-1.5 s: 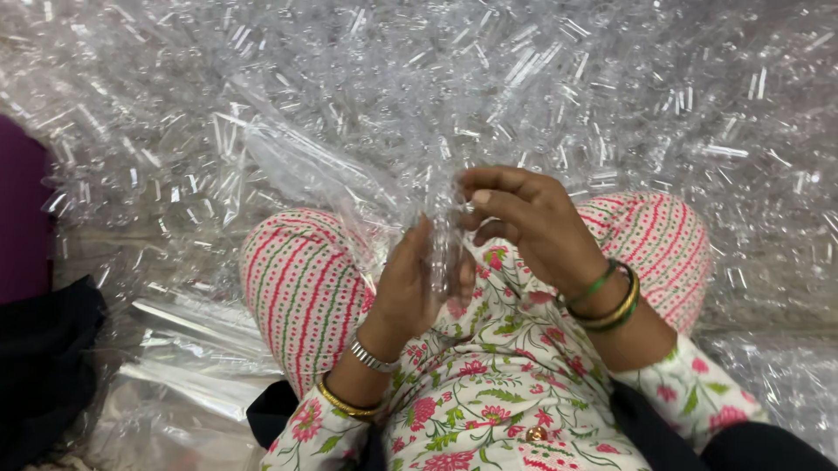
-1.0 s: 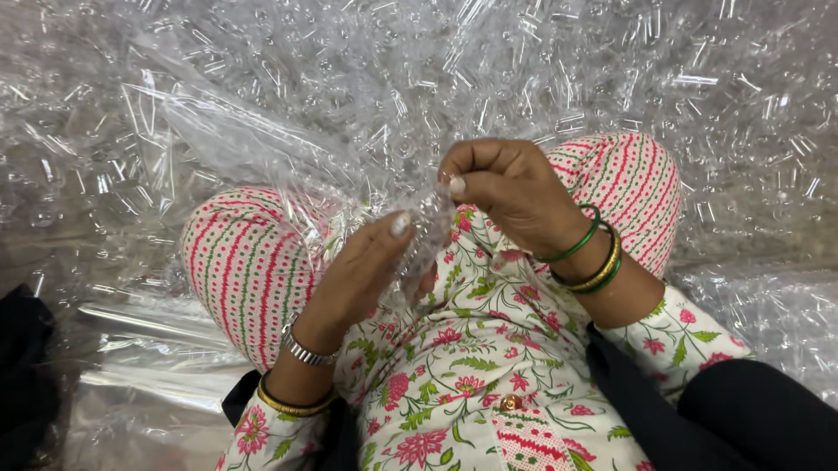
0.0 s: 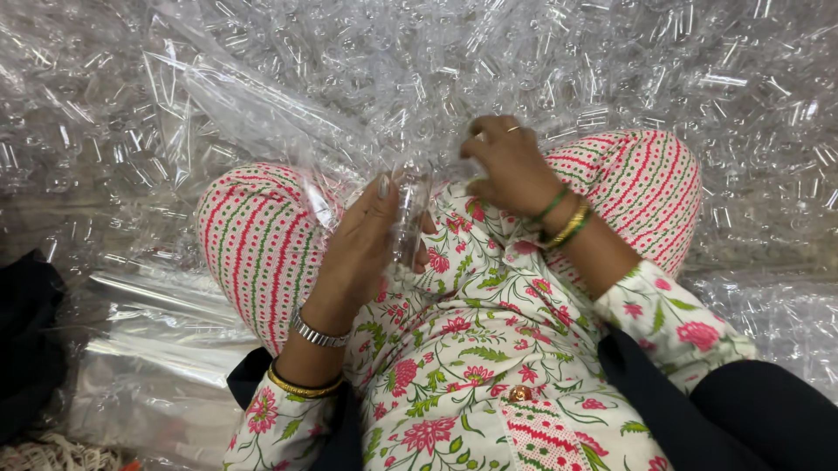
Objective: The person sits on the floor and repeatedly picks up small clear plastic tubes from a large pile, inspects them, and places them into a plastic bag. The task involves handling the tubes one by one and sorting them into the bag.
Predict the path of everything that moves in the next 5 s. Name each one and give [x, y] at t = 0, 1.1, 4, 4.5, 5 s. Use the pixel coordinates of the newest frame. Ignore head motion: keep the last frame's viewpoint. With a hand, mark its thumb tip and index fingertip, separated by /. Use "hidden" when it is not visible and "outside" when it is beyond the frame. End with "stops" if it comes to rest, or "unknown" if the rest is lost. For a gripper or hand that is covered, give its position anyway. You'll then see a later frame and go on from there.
stack of clear plastic tubes: [409, 216] [438, 229] [425, 202] [389, 192] [404, 183]
small clear plastic tube: [452, 167] [476, 164] hidden hidden hidden
left hand: [388, 186]/[420, 189] [418, 205]/[458, 224] [407, 210]/[404, 153] [376, 197]/[365, 140] [392, 209]/[389, 163]
right hand: [468, 188]/[460, 154] [498, 173]/[464, 142] unknown

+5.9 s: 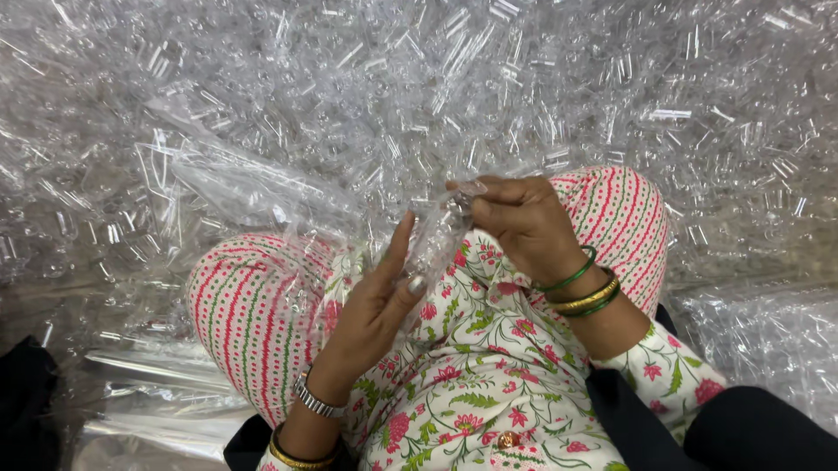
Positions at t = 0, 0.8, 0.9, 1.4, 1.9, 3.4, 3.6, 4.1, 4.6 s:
stack of clear plastic tubes: [429, 249] [421, 254] [425, 248] [422, 236] [415, 234] [463, 264] [468, 290] [490, 231] [470, 225]
left hand: [421, 281]/[408, 220] [407, 267]/[402, 214] [407, 267]/[403, 213] [398, 270]/[399, 215] [392, 274]/[389, 217] [440, 285]/[446, 237] [406, 281]/[430, 240] [335, 284]/[326, 255] [355, 203]/[341, 193]
right hand: [476, 208]/[461, 193] [465, 184]/[475, 113] [480, 173]/[489, 94] [430, 187]/[420, 153] [446, 185]/[452, 160] [507, 209]/[482, 179] [506, 242]/[490, 204] [539, 237]/[526, 198] [511, 251]/[509, 214]

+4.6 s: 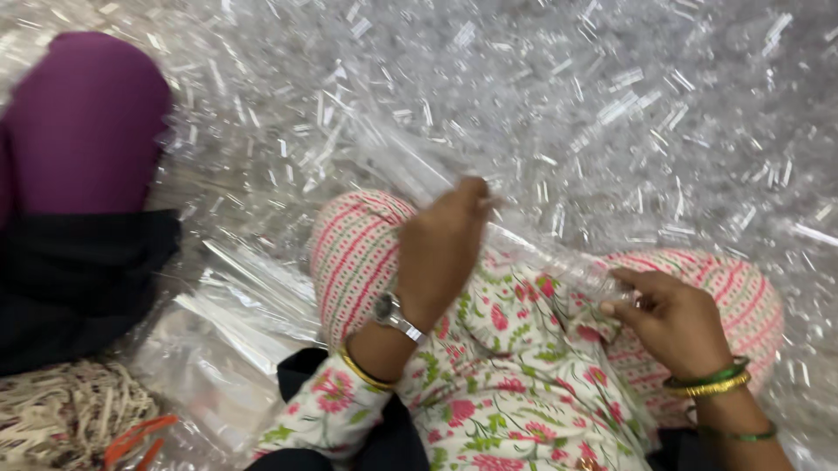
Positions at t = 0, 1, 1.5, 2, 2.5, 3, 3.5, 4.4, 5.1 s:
clear plastic bag: [419, 170] [699, 275] [634, 337] [654, 372] [663, 387] [503, 315] stops
left hand: [489, 204]/[480, 191] [707, 458]/[777, 432] outside outside outside [608, 417]/[593, 413] [600, 375]/[589, 335] [508, 210]/[503, 179] [507, 213]/[513, 188]
right hand: [600, 307]/[609, 272] [640, 335]/[663, 253] [633, 394]/[635, 334] [715, 396]/[712, 348] [688, 412]/[720, 363] [640, 248]/[643, 220] [610, 237]/[629, 209] [533, 176]/[536, 128] [512, 206]/[508, 167]

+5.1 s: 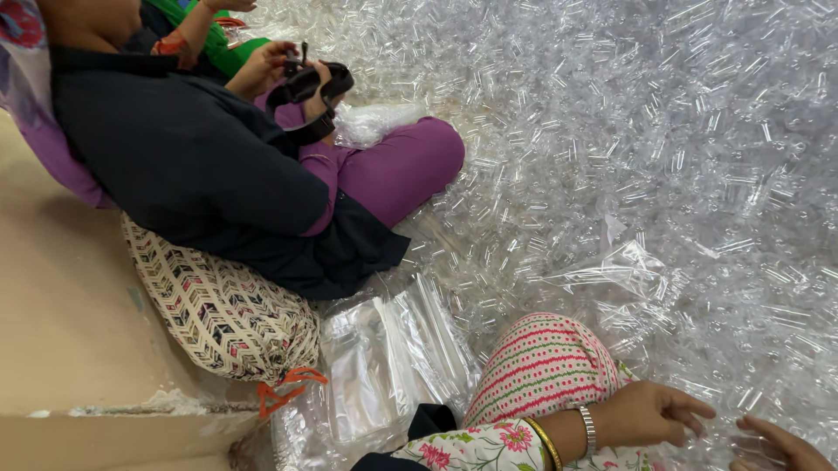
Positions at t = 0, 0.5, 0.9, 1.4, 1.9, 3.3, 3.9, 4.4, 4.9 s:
stack of clear plastic tubes: [700, 434] [700, 443] [728, 450] [728, 436] [731, 437] outside outside [697, 456] [702, 468]
left hand: [707, 444]/[725, 422] [702, 447]/[704, 446] [723, 446]/[728, 438] [713, 446]/[737, 410] [714, 450]/[724, 419] [707, 465]/outside [713, 469]/[728, 459] [698, 427]/[726, 452] [705, 449]/[727, 457]
right hand: [704, 436]/[717, 391] [708, 462]/[708, 406] [732, 457]/[746, 406] [779, 463]/[829, 445] outside outside outside [771, 467]/[756, 439] [771, 460]/[760, 456]

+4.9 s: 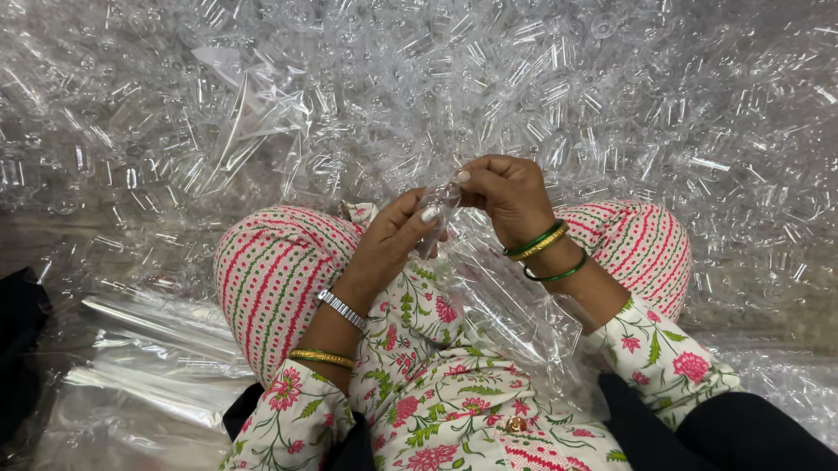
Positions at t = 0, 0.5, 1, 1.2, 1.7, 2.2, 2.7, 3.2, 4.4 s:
stack of clear plastic tubes: [436, 220] [412, 215] [430, 222] [432, 218] [420, 210] [431, 222] [439, 222] [432, 216] [437, 221]
small clear plastic tube: hidden hidden [475, 142] [452, 159] hidden hidden hidden hidden hidden
small clear plastic tube: hidden hidden hidden hidden hidden [465, 144] [459, 182] hidden hidden
left hand: [426, 208]/[444, 195] [392, 185]/[432, 182] [423, 201]/[440, 195] [420, 202]/[434, 183] [403, 191]/[426, 173] [427, 202]/[445, 200] [423, 206]/[456, 208] [404, 197]/[451, 209] [429, 207]/[444, 210]
right hand: [463, 173]/[458, 175] [478, 187]/[460, 159] [471, 159]/[469, 127] [467, 144]/[449, 144] [437, 189]/[437, 171] [480, 117]/[460, 125] [478, 159]/[459, 153] [460, 152]/[451, 151] [471, 135]/[476, 111]

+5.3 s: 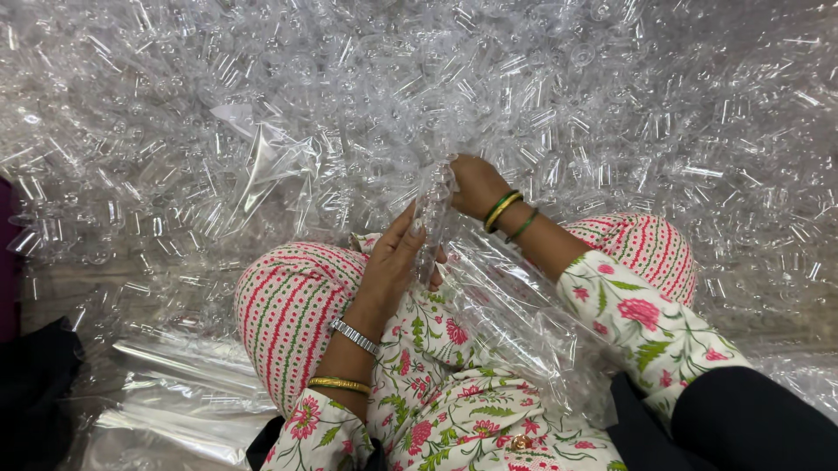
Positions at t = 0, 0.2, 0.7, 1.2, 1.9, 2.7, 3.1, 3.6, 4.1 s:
stack of clear plastic tubes: [432, 222] [436, 226] [438, 231] [442, 234] [446, 226] [450, 244] [447, 240] [437, 228] [428, 225]
small clear plastic tube: hidden [484, 137] [466, 154] [471, 150] [468, 168] [486, 180] [476, 170] [456, 159] hidden
left hand: [420, 227]/[426, 200] [422, 227]/[428, 201] [429, 236]/[430, 207] [431, 239]/[432, 210] [428, 243]/[441, 217] [421, 248]/[451, 254] [412, 247]/[446, 260] [410, 237]/[443, 239] [407, 231]/[434, 215]
right hand: [449, 186]/[450, 173] [474, 145]/[491, 110] [475, 136]/[472, 121] [476, 162]/[461, 143] [480, 173]/[457, 147] [495, 172]/[484, 172] [482, 162]/[473, 169] [457, 158]/[452, 160] [459, 179]/[465, 151]

